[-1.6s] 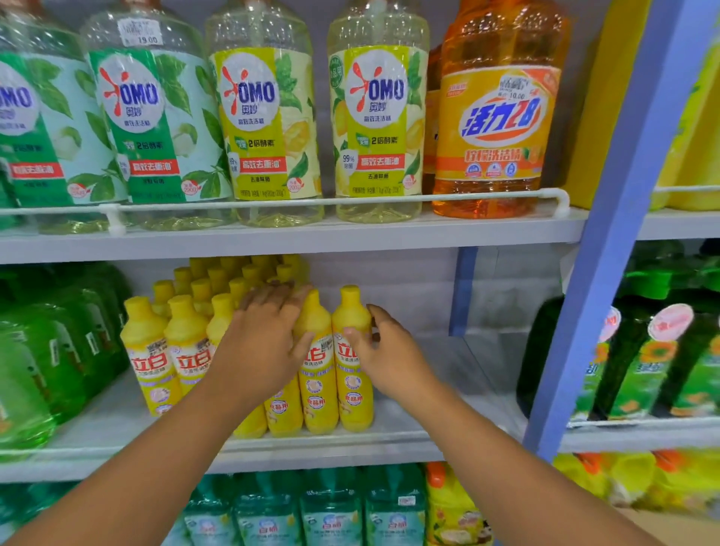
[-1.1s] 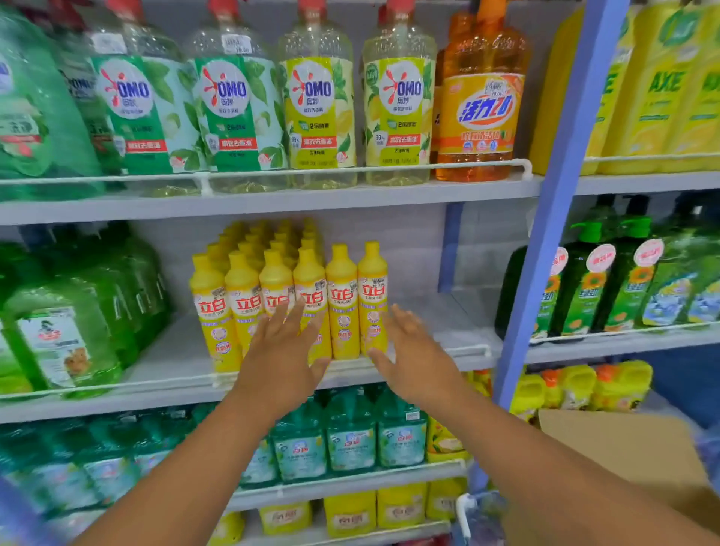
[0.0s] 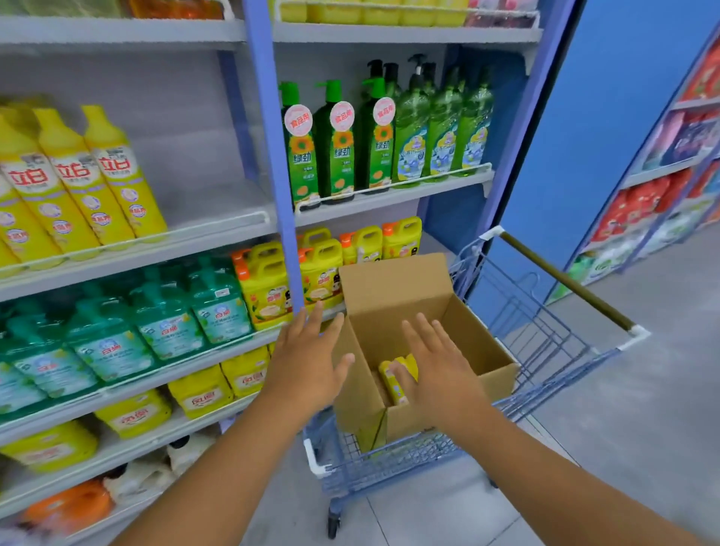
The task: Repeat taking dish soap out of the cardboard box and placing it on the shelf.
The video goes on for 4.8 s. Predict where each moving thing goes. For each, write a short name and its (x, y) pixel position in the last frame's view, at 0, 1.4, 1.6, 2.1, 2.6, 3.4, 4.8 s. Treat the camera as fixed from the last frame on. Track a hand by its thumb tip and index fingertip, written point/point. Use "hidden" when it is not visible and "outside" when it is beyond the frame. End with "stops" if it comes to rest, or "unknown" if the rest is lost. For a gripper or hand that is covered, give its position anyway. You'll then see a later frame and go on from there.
yellow dish soap bottle: (393, 383) (393, 383) (393, 383) (395, 385) (406, 374) (418, 314) (167, 299)
yellow dish soap bottle: (403, 369) (403, 369) (403, 369) (410, 381) (421, 364) (442, 309) (226, 281)
left hand: (353, 347)/(341, 306) (417, 360)/(401, 354) (414, 380)/(402, 388) (407, 389)/(400, 411) (411, 361)/(414, 395) (422, 309)/(429, 327) (159, 281)/(197, 319)
right hand: (393, 359)/(406, 317) (425, 359)/(432, 353) (429, 381)/(432, 385) (413, 387)/(420, 408) (417, 357)/(422, 377) (448, 305)/(443, 324) (214, 282)/(224, 281)

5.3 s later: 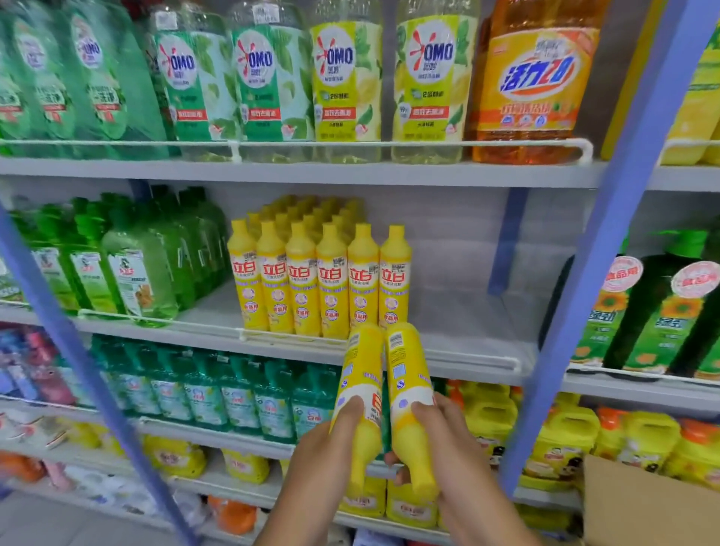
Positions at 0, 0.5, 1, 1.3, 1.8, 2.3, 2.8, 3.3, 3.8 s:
yellow dish soap bottle: (363, 279) (363, 279) (363, 272) (362, 269) (359, 259) stops
yellow dish soap bottle: (394, 279) (394, 279) (398, 275) (395, 271) (399, 229) stops
yellow dish soap bottle: (360, 396) (349, 367) (342, 359) (345, 353) (348, 345) (348, 336) (338, 295) (355, 286) (361, 284)
yellow dish soap bottle: (409, 400) (394, 375) (386, 372) (381, 357) (383, 344) (386, 335) (374, 302) (385, 289) (391, 286)
left hand: (353, 389)/(369, 429) (337, 350)/(345, 387) (330, 341)/(331, 375) (333, 342)/(335, 372) (344, 320)/(349, 368) (335, 306)/(344, 320) (348, 265)/(348, 281) (369, 229)/(346, 256) (378, 230)/(370, 215)
right hand: (413, 405)/(417, 392) (388, 377)/(400, 365) (378, 369)/(390, 362) (375, 351)/(380, 349) (376, 332)/(382, 337) (369, 316)/(372, 334) (347, 288)/(367, 283) (382, 227)/(401, 270) (384, 223)/(404, 248)

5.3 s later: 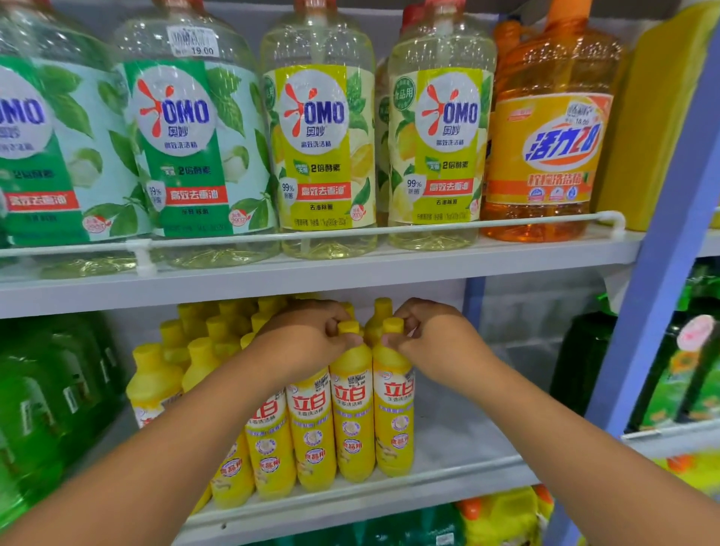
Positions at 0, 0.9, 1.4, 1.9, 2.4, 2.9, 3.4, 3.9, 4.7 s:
yellow dish soap bottle: (350, 371) (350, 371) (348, 318) (357, 332) (352, 330) (346, 329) stops
left hand: (361, 334)/(350, 322) (364, 336)/(346, 325) (351, 292)/(336, 294) (353, 307)/(347, 314) (363, 339)/(357, 315) (362, 338)/(358, 310) (195, 459)/(141, 428) (199, 463)/(174, 445) (215, 455)/(122, 400)
right hand: (381, 336)/(392, 325) (383, 333)/(381, 326) (383, 290)/(388, 295) (377, 305)/(378, 315) (380, 334)/(380, 323) (381, 333)/(379, 320) (395, 431)/(402, 400) (388, 436)/(395, 411) (357, 442)/(415, 379)

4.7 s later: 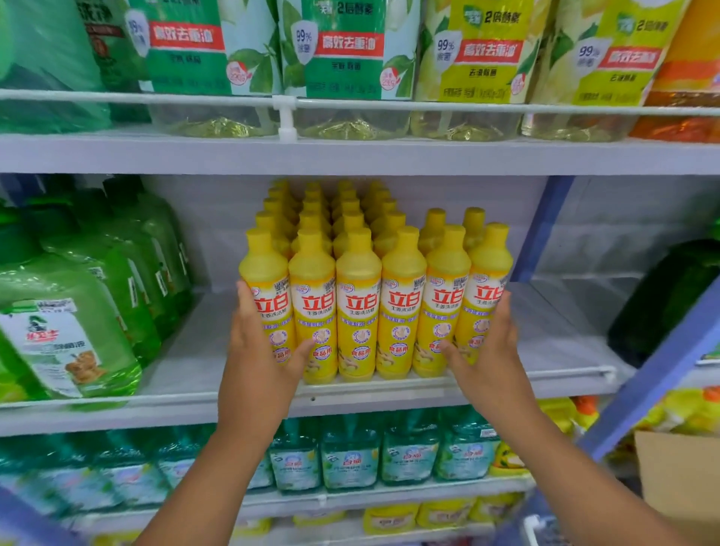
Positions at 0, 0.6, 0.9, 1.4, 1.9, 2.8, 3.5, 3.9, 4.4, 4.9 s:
left hand: (317, 337)/(237, 279) (344, 422)/(311, 363) (490, 541)/(453, 461) outside outside outside outside outside outside outside
right hand: (440, 341)/(504, 290) (470, 406)/(492, 355) outside/(634, 471) outside outside outside outside outside outside outside

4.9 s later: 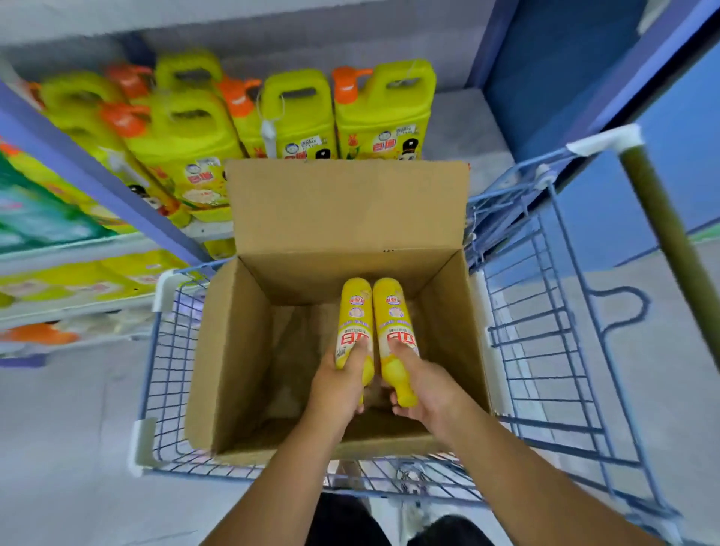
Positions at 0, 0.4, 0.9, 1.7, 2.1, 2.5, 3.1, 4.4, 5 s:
yellow dish soap bottle: (356, 332) (332, 383) outside outside outside outside outside outside outside
yellow dish soap bottle: (395, 335) (393, 363) (212, 413) outside outside outside outside outside outside
left hand: (361, 336)/(357, 351) (345, 430)/(350, 433) outside unknown
right hand: (391, 339)/(380, 367) (399, 404)/(382, 427) outside unknown

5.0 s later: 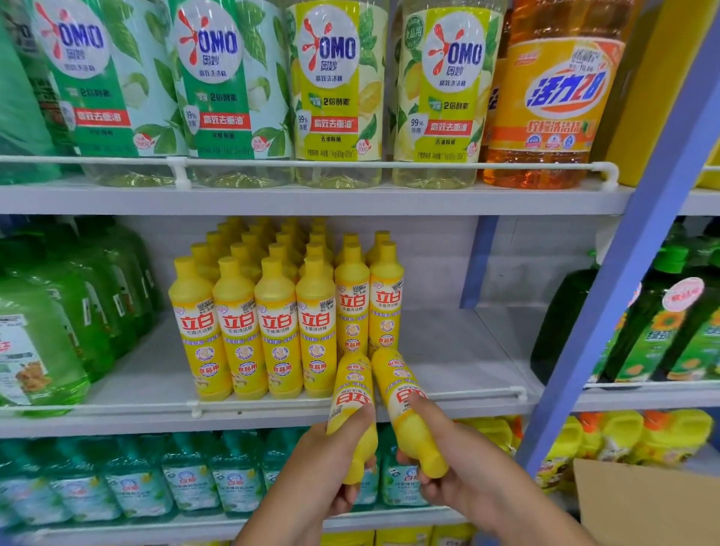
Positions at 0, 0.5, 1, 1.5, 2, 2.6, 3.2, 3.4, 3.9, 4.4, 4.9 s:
yellow dish soap bottle: (352, 411) (336, 401) (343, 360) (365, 327) (361, 324) stops
yellow dish soap bottle: (406, 408) (393, 396) (407, 355) (401, 328) (394, 325) stops
left hand: (367, 397)/(367, 441) (369, 435)/(327, 372) (379, 351)/(365, 349) (385, 273)/(364, 298) (374, 256)/(356, 245) (363, 264)/(357, 252) (364, 266)/(357, 253) (367, 265)/(352, 253) (369, 267)/(355, 253) (366, 270)/(352, 260) (361, 271)/(354, 260)
right hand: (405, 391)/(394, 439) (370, 447)/(408, 377) (389, 339)/(393, 337) (391, 263)/(406, 304) (391, 271)/(394, 278) (384, 271)/(388, 271) (382, 271)/(386, 272) (378, 270)/(394, 266) (382, 270)/(396, 270) stops

